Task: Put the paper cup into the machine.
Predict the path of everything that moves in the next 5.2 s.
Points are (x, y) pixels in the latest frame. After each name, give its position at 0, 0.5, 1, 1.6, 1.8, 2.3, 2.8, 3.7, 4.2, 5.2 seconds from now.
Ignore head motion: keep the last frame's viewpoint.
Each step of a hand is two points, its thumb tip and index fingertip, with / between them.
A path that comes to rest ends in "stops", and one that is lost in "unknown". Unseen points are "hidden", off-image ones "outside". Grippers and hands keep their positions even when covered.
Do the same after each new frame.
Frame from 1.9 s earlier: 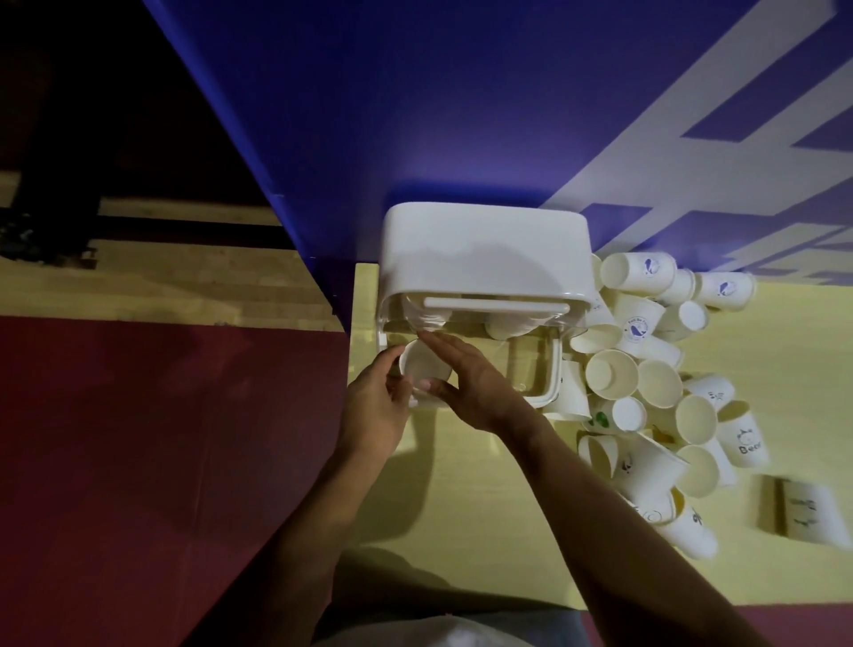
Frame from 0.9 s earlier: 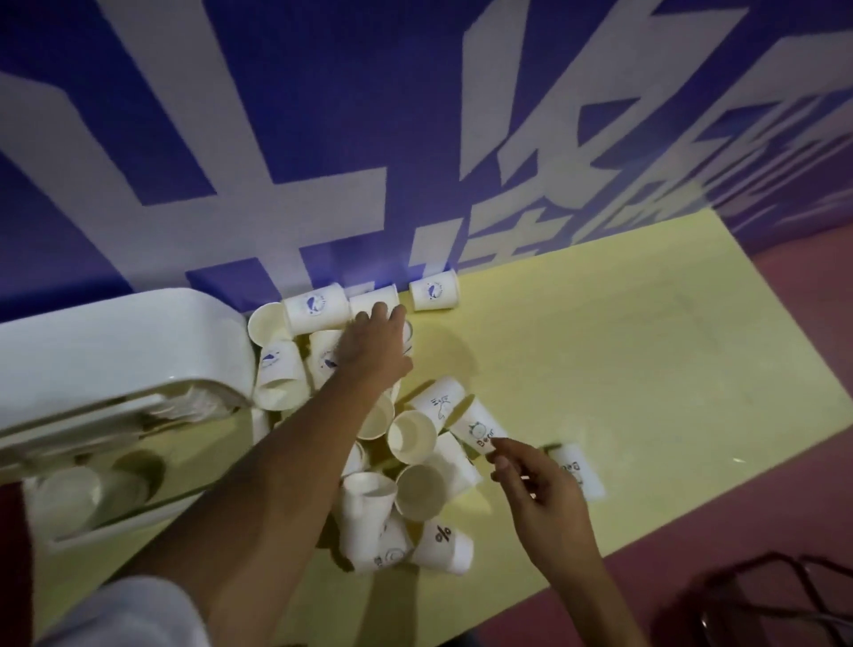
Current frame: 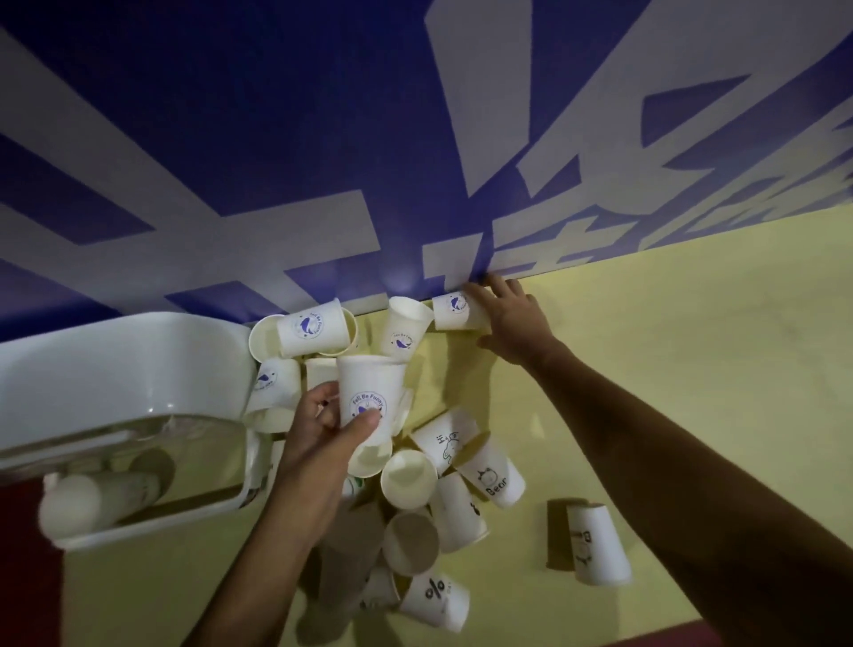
white paper cup with blue logo: (369, 398) (318, 436) (74, 558) outside outside outside (49, 512) (57, 514) stops
white paper cup with blue logo: (457, 311) (481, 355) (186, 546) outside (8, 531) outside hidden hidden hidden hidden
white paper cup with deer print: (492, 472) (492, 472) (492, 472) (492, 472) (492, 472) (492, 472) (492, 472) (492, 472) (500, 481) (482, 562)
left hand: (384, 415)/(351, 384) (347, 484)/(305, 407) (110, 605)/(38, 542) outside outside outside (74, 530)/(39, 478) (190, 610)/(178, 542) (485, 489)/(520, 432) (499, 621)/(468, 513)
right hand: (476, 343)/(468, 286) (474, 393)/(505, 332) (174, 564)/(235, 476) outside outside/(29, 481) outside (39, 527)/(58, 474) (275, 610)/(266, 583) outside/(574, 646) (583, 595)/(657, 568)

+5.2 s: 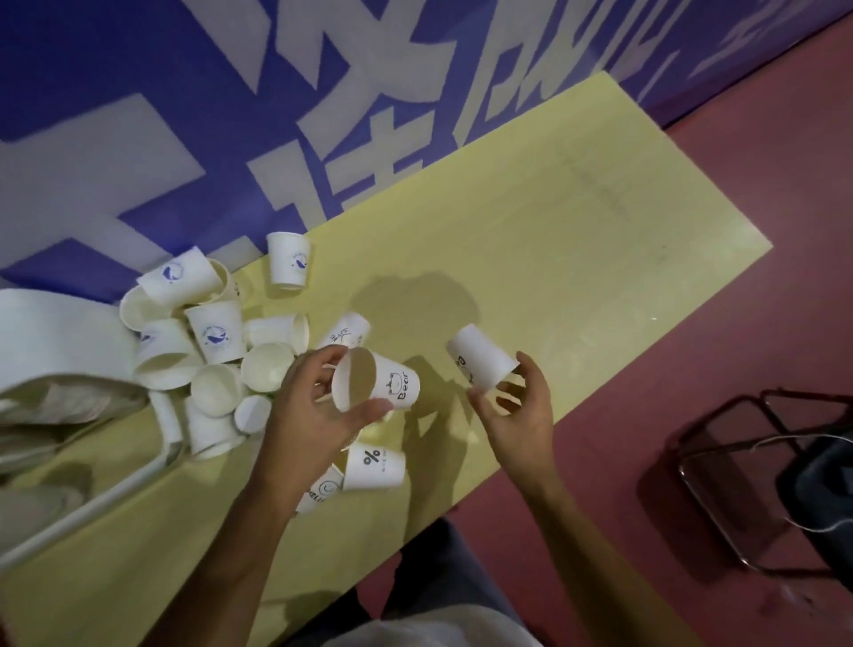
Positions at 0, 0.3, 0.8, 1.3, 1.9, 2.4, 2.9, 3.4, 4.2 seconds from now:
white paper cup with deer print: (376, 383) (160, 471) outside outside outside outside stops
white paper cup with black lettering: (481, 358) (274, 399) outside outside hidden hidden hidden hidden hidden
white paper cup with dark emblem: (355, 388) (355, 388) (355, 388) (355, 388) (355, 388) (355, 388) (355, 388) (403, 335) (326, 315)
left hand: (390, 402)/(351, 349) (168, 491)/(129, 437) outside outside outside outside (21, 542)/outside (391, 369)/(398, 311) (355, 312)/(298, 287)
right hand: (471, 391)/(519, 354) (258, 442)/(308, 365) outside outside outside outside (107, 483)/(96, 469) (430, 372)/(415, 368) (294, 224)/(327, 248)

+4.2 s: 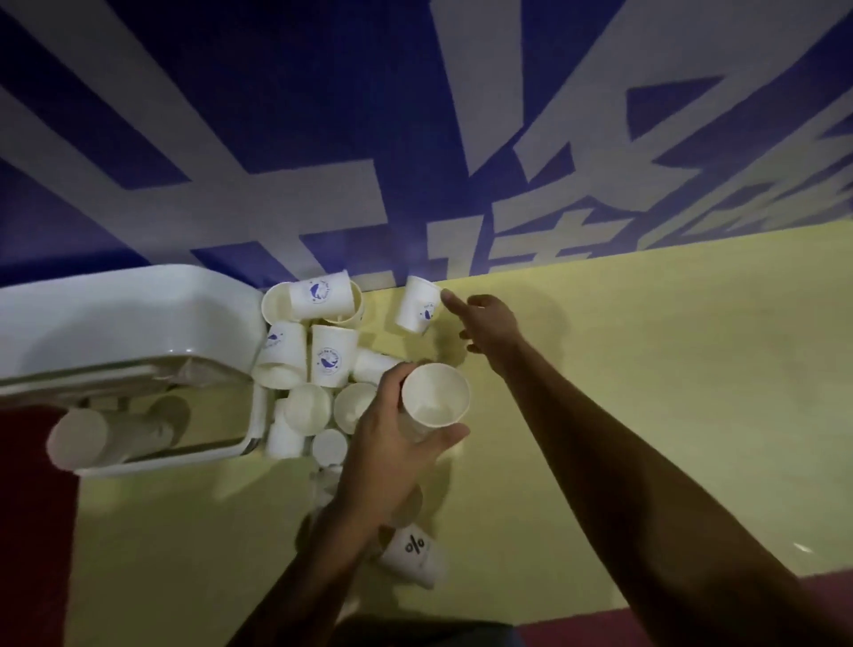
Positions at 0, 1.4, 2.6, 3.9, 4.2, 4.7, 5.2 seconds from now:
white paper cup with blue logo: (418, 306) (8, 491) (65, 439) (77, 436) stops
white paper cup with dark emblem: (435, 399) outside hidden hidden hidden hidden hidden
white paper cup with black mark: hidden hidden hidden (353, 494) (325, 511) (314, 543) (211, 542)
white paper cup with percent sign: (414, 555) (414, 555) (414, 555) (414, 555) (414, 555) (416, 553) (298, 564)
left hand: (468, 426)/(422, 369) (14, 503)/outside (33, 447)/(49, 412) (369, 512)/(324, 461) (349, 546)/(308, 483) (330, 576)/(301, 526) (227, 576)/(188, 520)
right hand: (441, 288)/(459, 312) outside/(32, 452) (28, 468)/(77, 403) (432, 615)/(428, 595) (431, 585)/(458, 541) (394, 589)/(425, 539) (278, 609)/(310, 542)

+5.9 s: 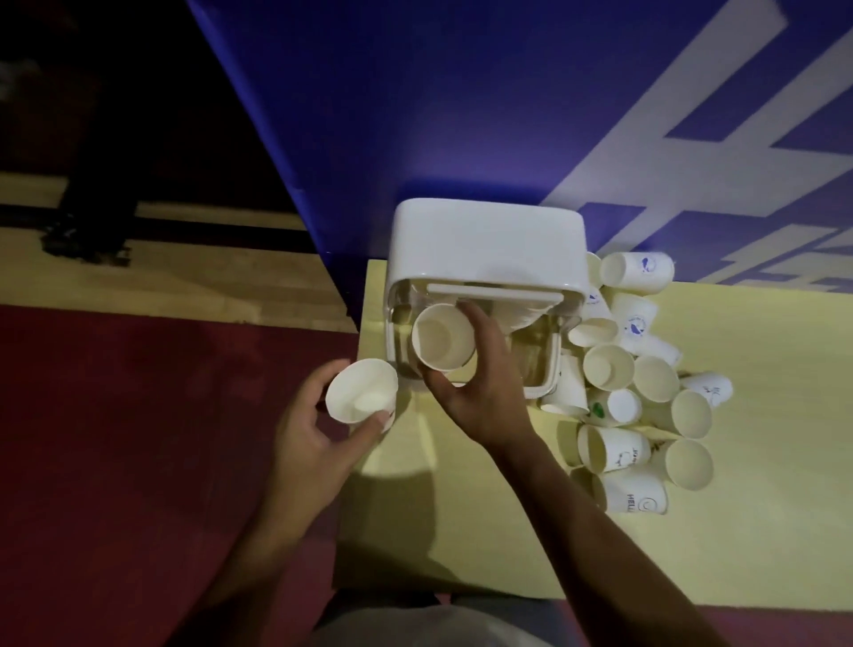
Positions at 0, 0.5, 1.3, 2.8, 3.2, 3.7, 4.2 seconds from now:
white paper cup with black mark: (363, 394) (352, 374) (384, 353) (437, 345) stops
white paper cup: (686, 464) (686, 464) (686, 464) (686, 464) (698, 463) (722, 464) (618, 441)
white paper cup: (689, 414) (689, 414) (689, 414) (689, 414) (689, 414) (689, 414) (710, 416)
left hand: (385, 416)/(351, 365) (371, 396)/(345, 349) (409, 382)/(371, 327) (616, 458)/(606, 410) (716, 489)/(697, 419) (767, 491)/(710, 425) (664, 457)/(601, 408)
right hand: (421, 364)/(461, 306) (407, 365)/(456, 315) (448, 345)/(458, 315) (661, 454)/(629, 468) (829, 533)/(793, 535) (720, 446)/(732, 390) (696, 446)/(711, 390)

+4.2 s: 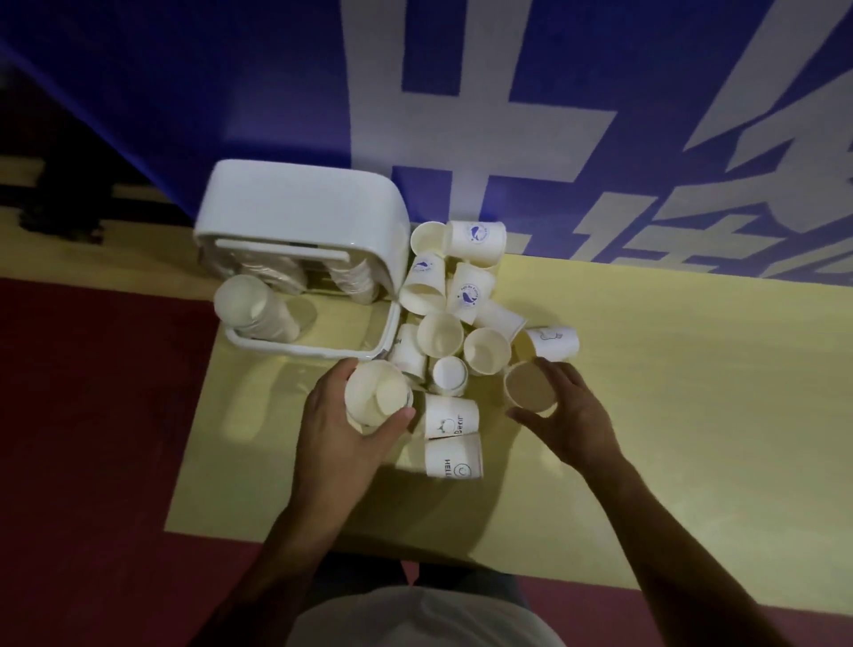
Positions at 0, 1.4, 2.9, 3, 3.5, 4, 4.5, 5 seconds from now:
white paper cup: (530, 387) (343, 325) (346, 326) (346, 326) (346, 326) (346, 326) hidden hidden
white paper cup with HELLO smiley: (454, 458) (454, 458) (497, 455) (502, 447) (449, 446) (392, 411) (247, 363) (256, 351)
white paper cup with cartoon drawing: (549, 344) (549, 344) (549, 344) (549, 344) (541, 342) (519, 358) (330, 308) (340, 324)
left hand: (409, 410)/(360, 361) (315, 310)/(330, 306) (500, 471)/(497, 420) (518, 477)/(499, 412) (472, 460)/(445, 415) (404, 425)/(381, 385) (246, 376)/(242, 343) (268, 378)/(253, 324)
right hand: (508, 415)/(535, 361) (315, 344)/(354, 300) (599, 471)/(599, 464) (583, 430)/(599, 410) (531, 373)/(537, 326) (503, 376)/(536, 340) (310, 330)/(345, 285) (318, 340)/(362, 306)

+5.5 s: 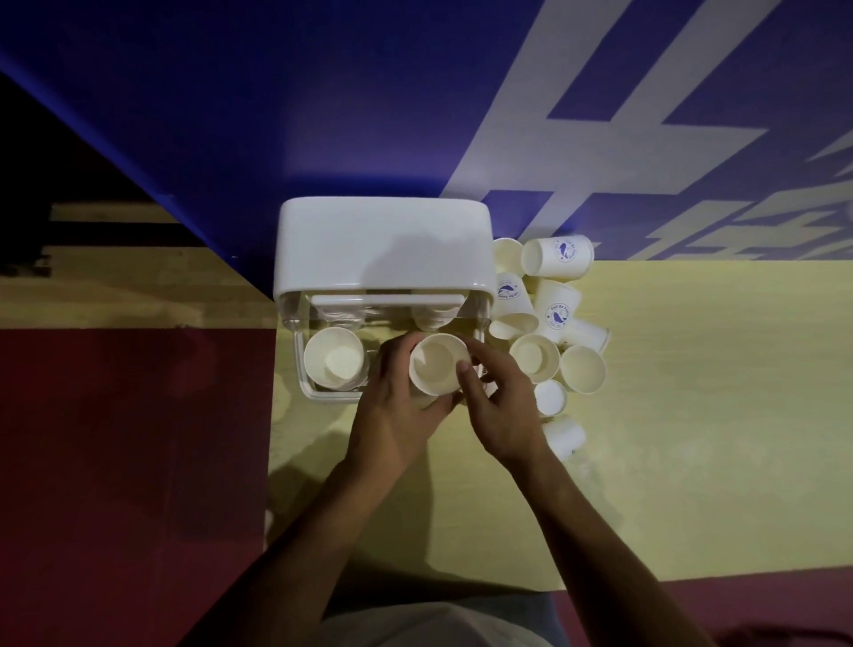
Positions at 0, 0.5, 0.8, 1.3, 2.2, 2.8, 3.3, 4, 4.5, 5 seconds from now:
white paper cup: (533, 358) (533, 358) (533, 358) (542, 359) (549, 439) (471, 428) (441, 361) (419, 362) hidden hidden
white paper cup: (582, 370) (582, 370) (582, 370) (582, 370) (583, 376) (604, 402) (549, 413) (459, 364) (436, 359) (446, 361)
left hand: (462, 393)/(425, 340) (455, 384)/(416, 343) (481, 400)/(440, 359) (570, 378)/(528, 333) (585, 448)/(533, 402) (508, 444)/(455, 400) (464, 383)/(420, 333) (414, 387)/(395, 339) (412, 368)/(420, 339) (528, 412)/(514, 374)
right hand: (464, 360)/(453, 339) (455, 360)/(446, 332) (512, 395)/(497, 392) (665, 487)/(645, 485) (575, 406)/(585, 351) (576, 418)/(616, 376) (528, 429)/(568, 396) (434, 386)/(471, 340) (421, 386)/(436, 324) (554, 410)/(543, 407)

